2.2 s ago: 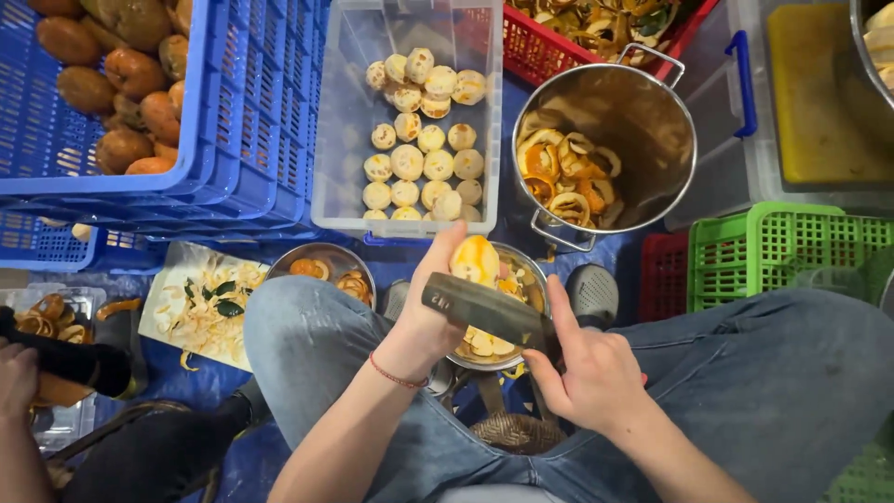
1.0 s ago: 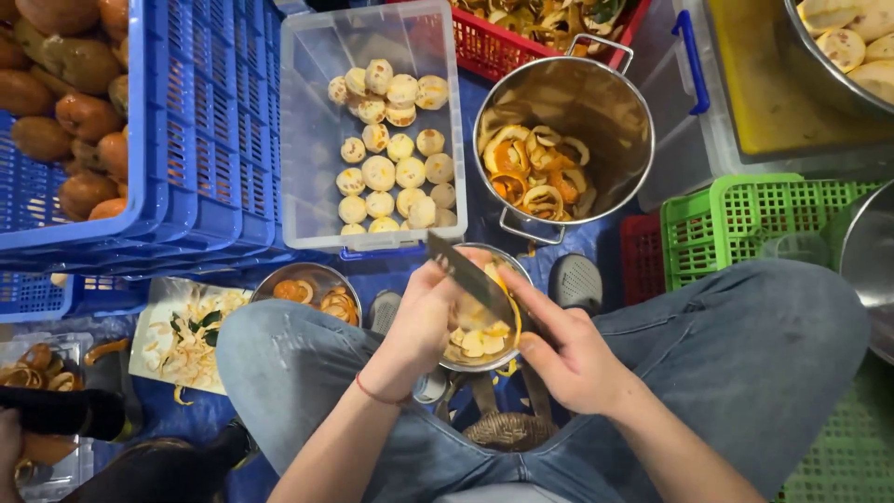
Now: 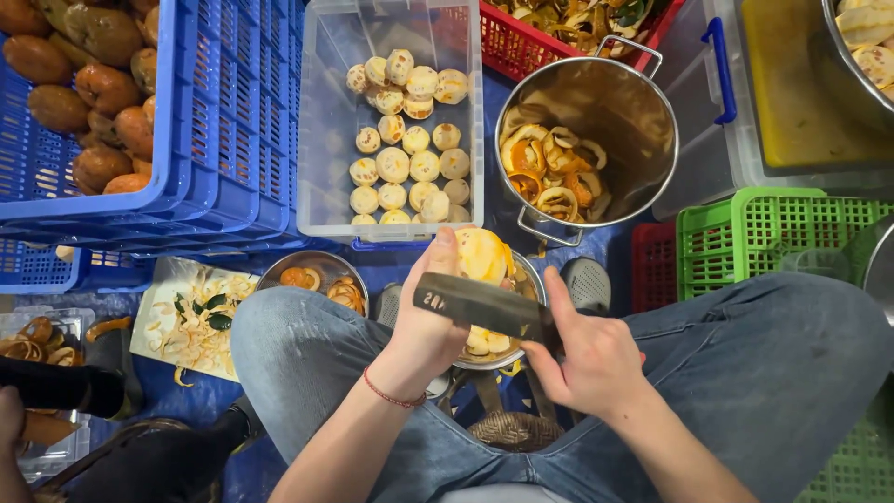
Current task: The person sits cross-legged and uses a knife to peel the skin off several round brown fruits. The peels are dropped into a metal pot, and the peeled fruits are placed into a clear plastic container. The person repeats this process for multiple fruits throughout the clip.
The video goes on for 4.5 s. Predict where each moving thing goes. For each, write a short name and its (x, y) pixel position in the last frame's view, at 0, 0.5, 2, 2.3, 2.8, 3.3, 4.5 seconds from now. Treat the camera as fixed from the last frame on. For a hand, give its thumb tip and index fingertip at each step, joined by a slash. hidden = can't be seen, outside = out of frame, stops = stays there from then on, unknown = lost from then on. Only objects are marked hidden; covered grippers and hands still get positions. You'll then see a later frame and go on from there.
knife with red handle: (503, 313) (494, 302) (583, 276) (534, 304) (527, 310) (495, 300) (490, 313)
pale yellow peeled fruit: (479, 261) (479, 261) (460, 268) (439, 243) (440, 251) (446, 247) (454, 262)
left hand: (443, 232)/(479, 232) (439, 234)/(470, 235) (450, 221)/(484, 237) (422, 221)/(450, 205) (429, 232)/(444, 219) (439, 231)/(443, 219) (437, 253)/(450, 232)
right hand: (526, 340)/(556, 273) (516, 336)/(544, 267) (600, 314)/(562, 266) (544, 313)/(517, 286) (534, 305)/(539, 347) (515, 338)/(536, 269) (517, 349)/(539, 278)

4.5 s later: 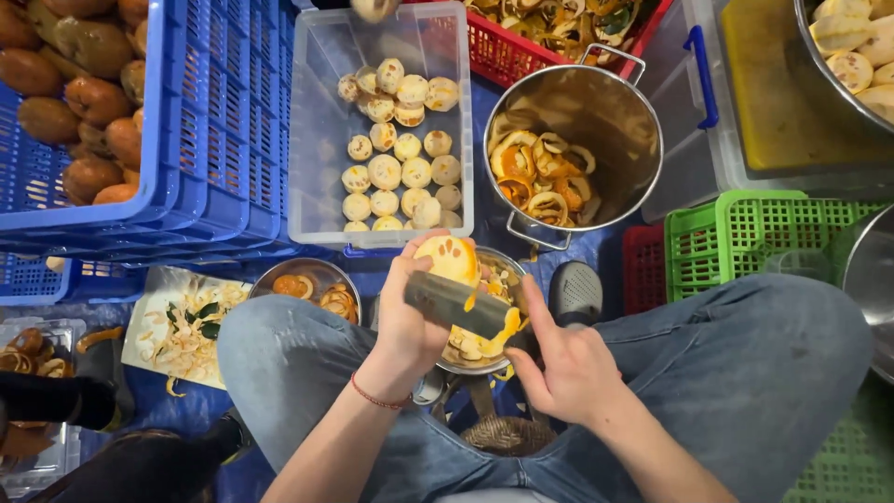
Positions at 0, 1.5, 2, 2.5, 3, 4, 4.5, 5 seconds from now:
knife with red handle: (483, 316) (522, 299) (479, 326) (479, 327) (486, 329) (535, 336) (511, 314) (469, 315)
pale yellow peeled fruit: (447, 267) (469, 311) (442, 279) (451, 285) (443, 279) (436, 282) (431, 268) (436, 271)
left hand: (430, 258)/(442, 237) (459, 312)/(475, 275) (421, 271)/(441, 253) (436, 282)/(449, 262) (422, 273)/(441, 256) (417, 264)/(441, 255) (412, 245)/(434, 240) (414, 250)/(428, 249)
right hand: (510, 351)/(530, 280) (545, 343)/(547, 270) (512, 363)/(528, 292) (513, 361)/(536, 292) (516, 362)/(539, 294) (532, 338)/(522, 279) (520, 342)/(527, 274) (495, 357)/(520, 291)

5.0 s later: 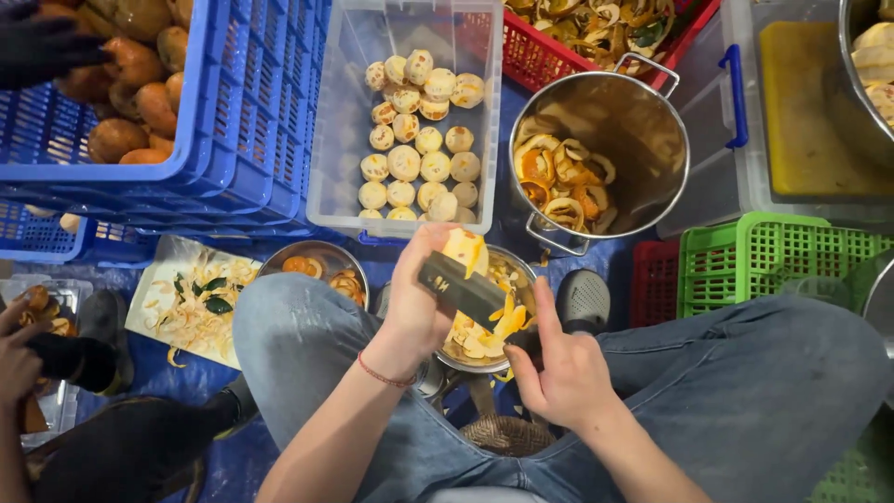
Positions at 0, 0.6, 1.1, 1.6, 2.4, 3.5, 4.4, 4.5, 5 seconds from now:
knife with red handle: (489, 305) (495, 319) (504, 304) (504, 313) (496, 321) (538, 292) (538, 304) (542, 305) (563, 321)
pale yellow peeled fruit: (462, 257) (480, 263) (490, 280) (465, 241) (451, 262) (478, 284) hidden hidden hidden
left hand: (442, 235)/(456, 234) (459, 241)/(473, 239) (480, 255)/(485, 253) (439, 217)/(456, 205) (427, 216)/(458, 220) (462, 241)/(488, 245) (521, 380)/(564, 308) (521, 382)/(564, 309) (507, 354)/(525, 275)
right hand: (511, 349)/(543, 285) (523, 365)/(550, 292) (526, 353)/(552, 283) (527, 355)/(556, 290) (516, 356)/(538, 294) (549, 339)/(578, 270) (550, 361)/(575, 277) (554, 362)/(576, 280) (567, 364)/(586, 282)

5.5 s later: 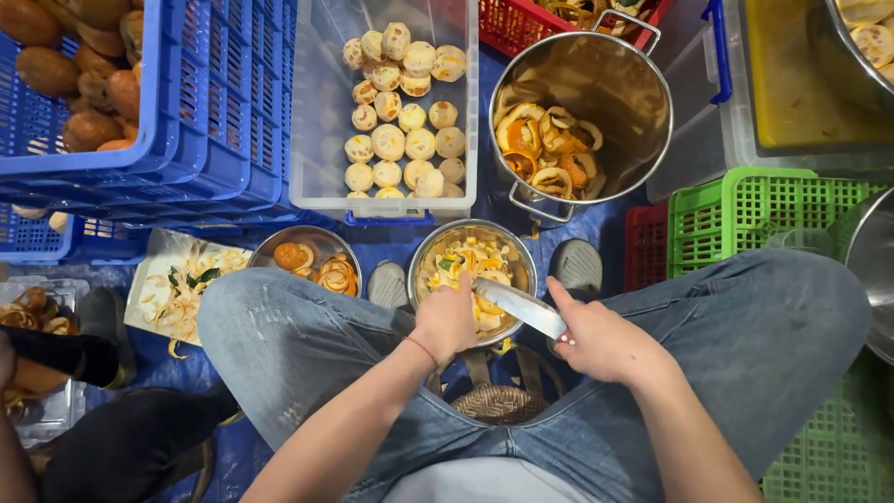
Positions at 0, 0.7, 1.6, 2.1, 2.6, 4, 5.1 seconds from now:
knife with red handle: (535, 314) (686, 217) hidden hidden (517, 175) (502, 221) (496, 203)
pale yellow peeled fruit: hidden (439, 213) (394, 162) stops
round orange fruit with green patch: hidden hidden hidden hidden hidden (444, 155) (468, 194)
left hand: (470, 330)/(465, 274) (455, 198)/(440, 198) (197, 176)/(199, 164) (130, 133)/(118, 111) (108, 95)/(15, 60) (401, 126)/(439, 137) (439, 143)/(473, 168)
right hand: (558, 350)/(551, 282) (678, 226)/(736, 159) unknown

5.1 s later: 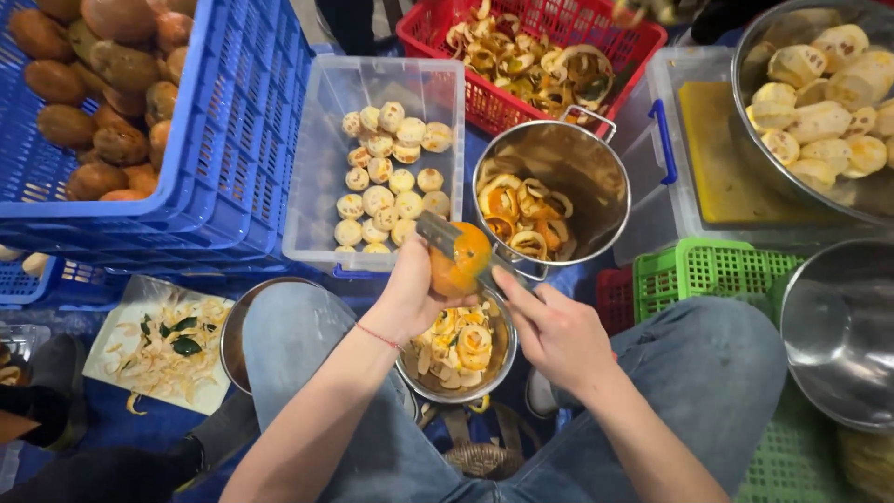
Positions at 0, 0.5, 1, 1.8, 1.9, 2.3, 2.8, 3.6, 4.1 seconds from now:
knife with red handle: (482, 268) (531, 280) (499, 300) (512, 277) (507, 290) (513, 304) (529, 305) (508, 308) (496, 281)
round orange fruit with green patch: (458, 260) (488, 265) (483, 288) (482, 266) (472, 259) (481, 285) (485, 302) (480, 304) (480, 289)
left hand: (435, 217)/(463, 238) (487, 242)/(486, 241) (476, 272)/(481, 238) (463, 241)/(470, 228) (434, 238)/(451, 225) (460, 258)/(482, 241) (482, 266)/(497, 270) (467, 270)/(490, 258) (441, 254)/(478, 238)
right hand: (516, 313)/(498, 282) (539, 295)/(526, 256) (529, 335)/(521, 275) (524, 313)/(524, 260) (522, 322)/(527, 264) (529, 335)/(527, 276) (540, 324)/(522, 282) (534, 343)/(522, 282) (521, 328)/(521, 271)

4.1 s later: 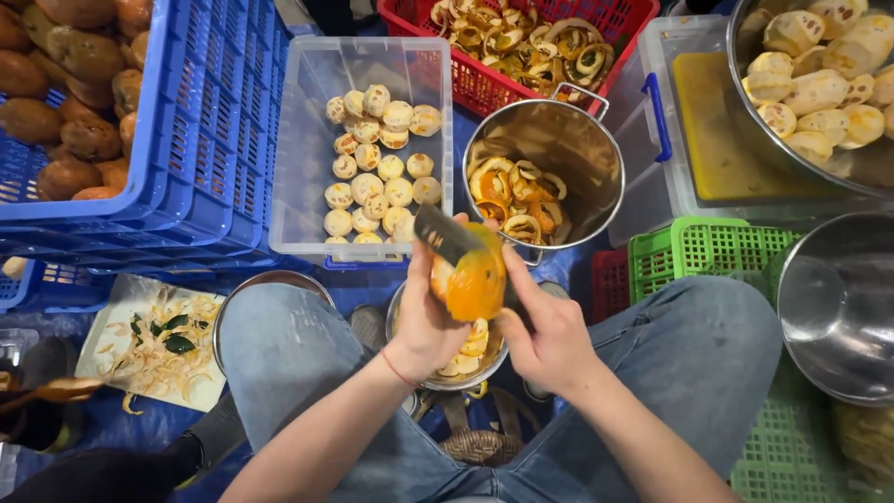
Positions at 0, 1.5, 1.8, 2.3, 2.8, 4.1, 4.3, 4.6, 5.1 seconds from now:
knife with red handle: (483, 265) (488, 273) (491, 285) (502, 306) (524, 254) (531, 288) (526, 278) (559, 273) (561, 317)
round orange fruit with green patch: (467, 274) (463, 268) (469, 293) (471, 319) (478, 246) (465, 254) (466, 250) (503, 294) (488, 321)
left hand: (424, 240)/(463, 221) (429, 227)/(467, 214) (438, 242)/(474, 233) (465, 252)/(502, 272) (477, 264)/(469, 221) (487, 282)/(447, 216) (482, 280)/(436, 208) (511, 329)/(498, 244) (502, 350)/(500, 280)
right hand: (510, 313)/(508, 254) (515, 317)/(512, 254) (522, 324)/(513, 261) (534, 329)/(508, 271) (535, 274)/(519, 239) (538, 300)/(520, 258) (541, 291)/(516, 267) (549, 270)/(533, 279) (534, 325)/(548, 293)

